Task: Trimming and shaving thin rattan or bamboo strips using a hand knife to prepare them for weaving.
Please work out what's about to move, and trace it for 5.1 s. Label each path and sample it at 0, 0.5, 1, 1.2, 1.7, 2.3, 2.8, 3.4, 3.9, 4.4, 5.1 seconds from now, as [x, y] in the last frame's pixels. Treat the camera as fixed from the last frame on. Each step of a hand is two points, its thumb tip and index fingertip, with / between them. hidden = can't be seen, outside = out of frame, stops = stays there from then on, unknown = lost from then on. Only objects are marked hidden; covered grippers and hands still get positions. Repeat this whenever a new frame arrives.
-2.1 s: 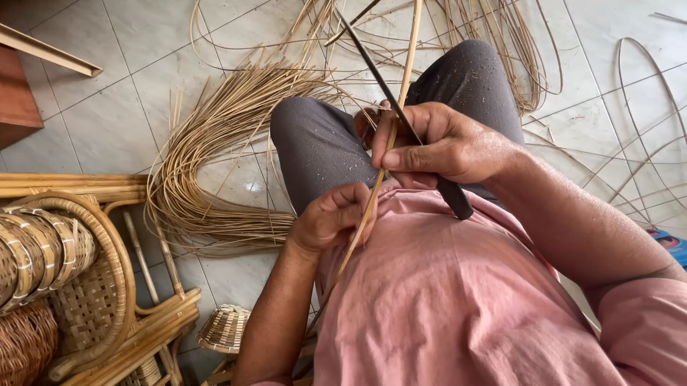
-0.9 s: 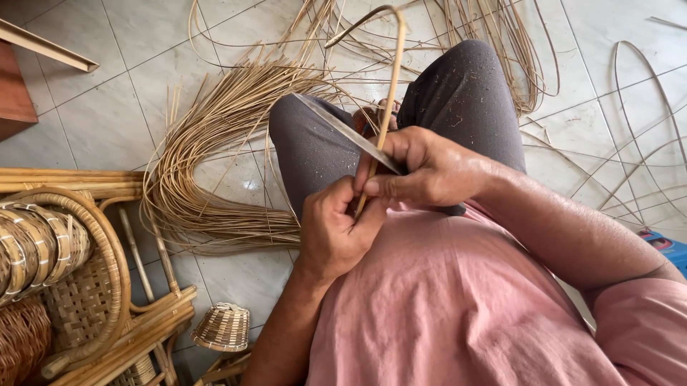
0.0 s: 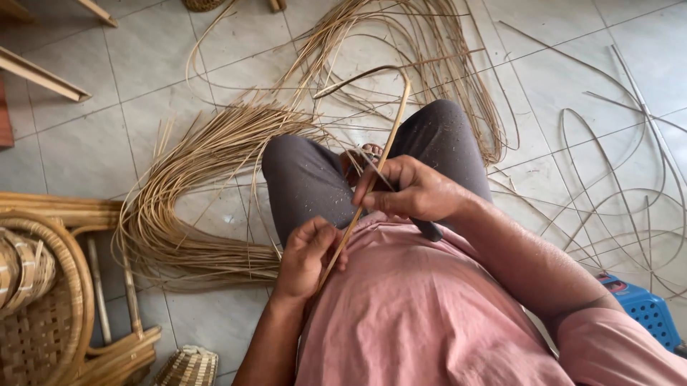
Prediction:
black-handled knife: [389, 184] [362, 201] [383, 187] [383, 189] [372, 189] [355, 219] [372, 223] [404, 172] [388, 205] [392, 203] [414, 147]
long rattan strip: [384, 155] [375, 167] [381, 164] [382, 168] [386, 161] [368, 154] [373, 158] [369, 177] [365, 175] [360, 166] [381, 174]
left hand: [331, 229]/[338, 238] [322, 189]/[326, 198] [332, 217]/[330, 171] [351, 204]/[352, 215] [320, 152]/[327, 168] [346, 215]/[350, 223] [344, 236]/[347, 245] [335, 266]/[337, 266] [335, 262]/[339, 252] [332, 250]/[335, 244] [339, 266]/[340, 260]
right hand: [365, 207]/[359, 204] [355, 227]/[352, 230] [370, 204]/[360, 199] [368, 206]/[361, 199] [364, 213]/[348, 186] [361, 237]/[342, 217] [374, 231]/[347, 212] [392, 146]/[359, 129] [384, 209]/[343, 171] [387, 199]/[344, 155] [416, 141]/[381, 120]

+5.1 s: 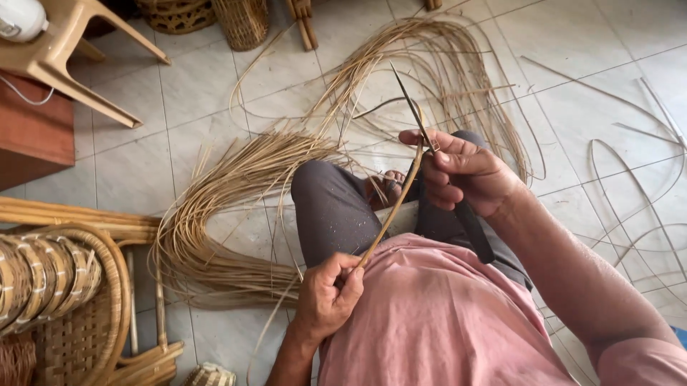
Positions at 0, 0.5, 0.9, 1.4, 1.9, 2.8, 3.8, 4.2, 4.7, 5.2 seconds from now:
black-handled knife: [438, 163] [411, 176] [384, 210] [438, 178] [412, 160] [450, 200] [388, 230] [380, 240] [373, 229] [372, 229]
long rattan strip: [406, 188] [388, 171] [375, 165] [382, 166] [380, 188] [345, 180] [354, 192] [366, 199] [367, 189] [370, 181]
left hand: [361, 274]/[362, 269] [372, 209]/[380, 201] [371, 198]/[383, 197] [369, 223]/[378, 211] [369, 233]/[377, 218] [330, 235]/[342, 227] [346, 233]/[358, 236] [360, 236]/[365, 227] [357, 232]/[364, 233] [364, 231]/[374, 226]
right hand: [440, 157]/[407, 138] [411, 167]/[391, 143] [392, 221]/[356, 182] [429, 160]/[400, 130] [375, 173]/[378, 166] [421, 201]/[404, 168] [391, 220]/[367, 207] [392, 245]/[352, 215] [383, 231]/[349, 203] [381, 236]/[353, 204]

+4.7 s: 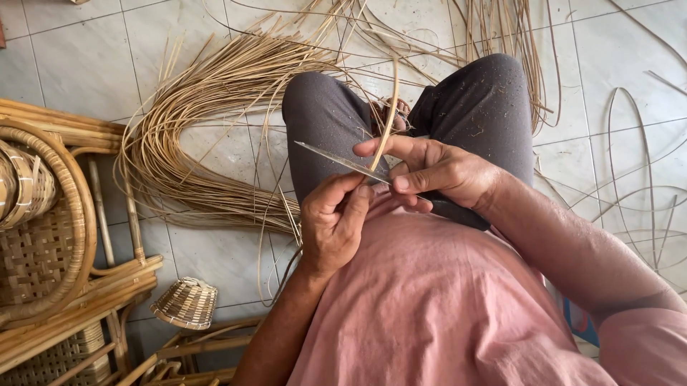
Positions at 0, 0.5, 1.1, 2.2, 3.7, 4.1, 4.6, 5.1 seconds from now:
black-handled knife: [386, 182] [385, 182] [381, 172] [401, 151] [389, 197] [421, 185] [432, 119] [518, 79]
long rattan strip: [385, 134] [391, 124] [390, 125] [383, 128] [387, 123] [391, 117] [395, 113] [393, 127]
left hand: [367, 185]/[375, 186] [376, 184]/[387, 179] [372, 176]/[372, 190] [367, 181]/[373, 164] [356, 198]/[363, 191] [353, 203]/[360, 192] [354, 195]/[365, 188] [342, 195]/[355, 188]
right hand: [399, 186]/[360, 148] [395, 192]/[365, 150] [381, 194]/[363, 149] [377, 182]/[384, 157] [389, 195]/[361, 174] [402, 175]/[380, 153] [424, 133]/[393, 100] [513, 42]/[499, 43]

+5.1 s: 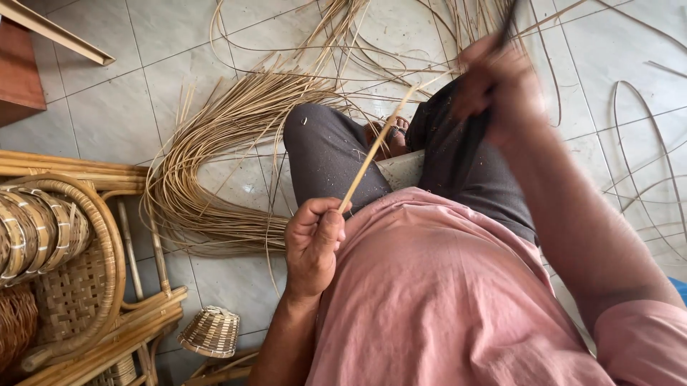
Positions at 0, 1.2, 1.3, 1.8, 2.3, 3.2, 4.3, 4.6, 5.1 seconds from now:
black-handled knife: [488, 86] [395, 193] [389, 208] [438, 161] [387, 202] [380, 194] [392, 180] [385, 195] [401, 188]
long rattan strip: [376, 145] [373, 136] [384, 136] [382, 134] [372, 138] [369, 158] [380, 145] [367, 142] [379, 133]
left hand: [335, 213]/[348, 205] [350, 211]/[358, 194] [358, 219]/[366, 194] [350, 228]/[360, 214] [344, 221]/[356, 212] [352, 228]/[351, 224] [347, 252]/[356, 249] [357, 216]/[373, 213] [351, 232]/[371, 232]
right hand: [477, 53]/[465, 55] [401, 203]/[364, 180] [395, 215]/[356, 193] [419, 133]/[387, 105] [387, 202]/[350, 180] [358, 221]/[374, 222] [392, 182]/[366, 162] [384, 198]/[358, 181] [407, 199]/[369, 177]

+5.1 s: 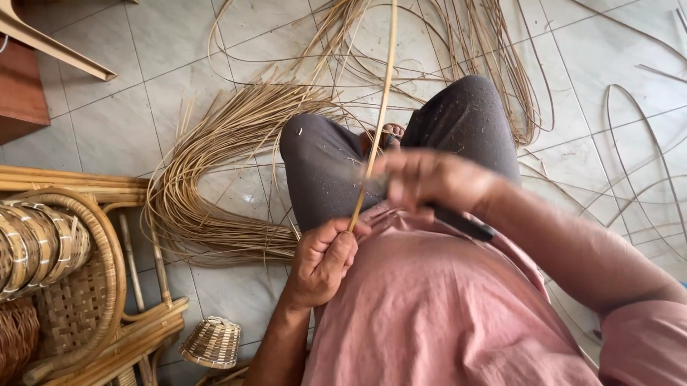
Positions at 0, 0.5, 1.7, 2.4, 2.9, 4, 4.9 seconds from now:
black-handled knife: [397, 193] [411, 178] [405, 158] [406, 140] [379, 187] [378, 172] [435, 180]
left hand: [349, 236]/[368, 236] [350, 239]/[369, 245] [337, 229]/[348, 228] [338, 266]/[347, 263] [364, 192]/[380, 195] [359, 188]/[371, 172] [348, 209]/[362, 190]
right hand: [403, 204]/[366, 182] [399, 165]/[369, 146] [402, 141]/[368, 125] [412, 143]/[396, 124] [377, 197]/[361, 174] [375, 183]/[356, 145] [421, 173]/[399, 144]

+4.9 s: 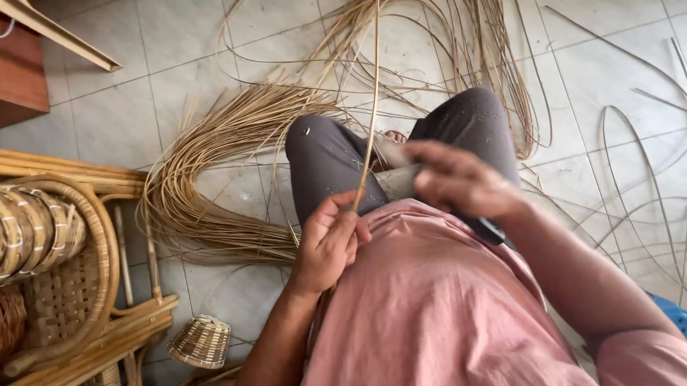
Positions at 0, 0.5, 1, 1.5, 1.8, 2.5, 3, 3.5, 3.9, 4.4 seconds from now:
black-handled knife: [435, 188] [439, 157] [385, 195] [407, 186] [438, 170] [375, 206] [425, 177] [412, 166] [436, 144] [436, 114]
long rattan strip: [370, 139] [391, 152] [383, 149] [382, 145] [390, 147] [372, 145] [356, 151] [380, 147] [394, 149] [392, 147]
left hand: [347, 214]/[362, 195] [358, 240]/[373, 226] [350, 225]/[363, 210] [354, 227]/[367, 209] [353, 233]/[369, 216] [350, 219]/[353, 184] [341, 221]/[342, 184] [345, 236]/[359, 226] [342, 249]/[359, 241] [342, 251]/[355, 241]
right hand: [420, 180]/[400, 150] [419, 133]/[410, 123] [384, 202]/[352, 176] [394, 177]/[369, 157] [418, 141]/[395, 112] [354, 234]/[362, 236] [421, 143]/[398, 163] [406, 154]/[388, 139] [428, 129]/[411, 112] [430, 95]/[412, 79]

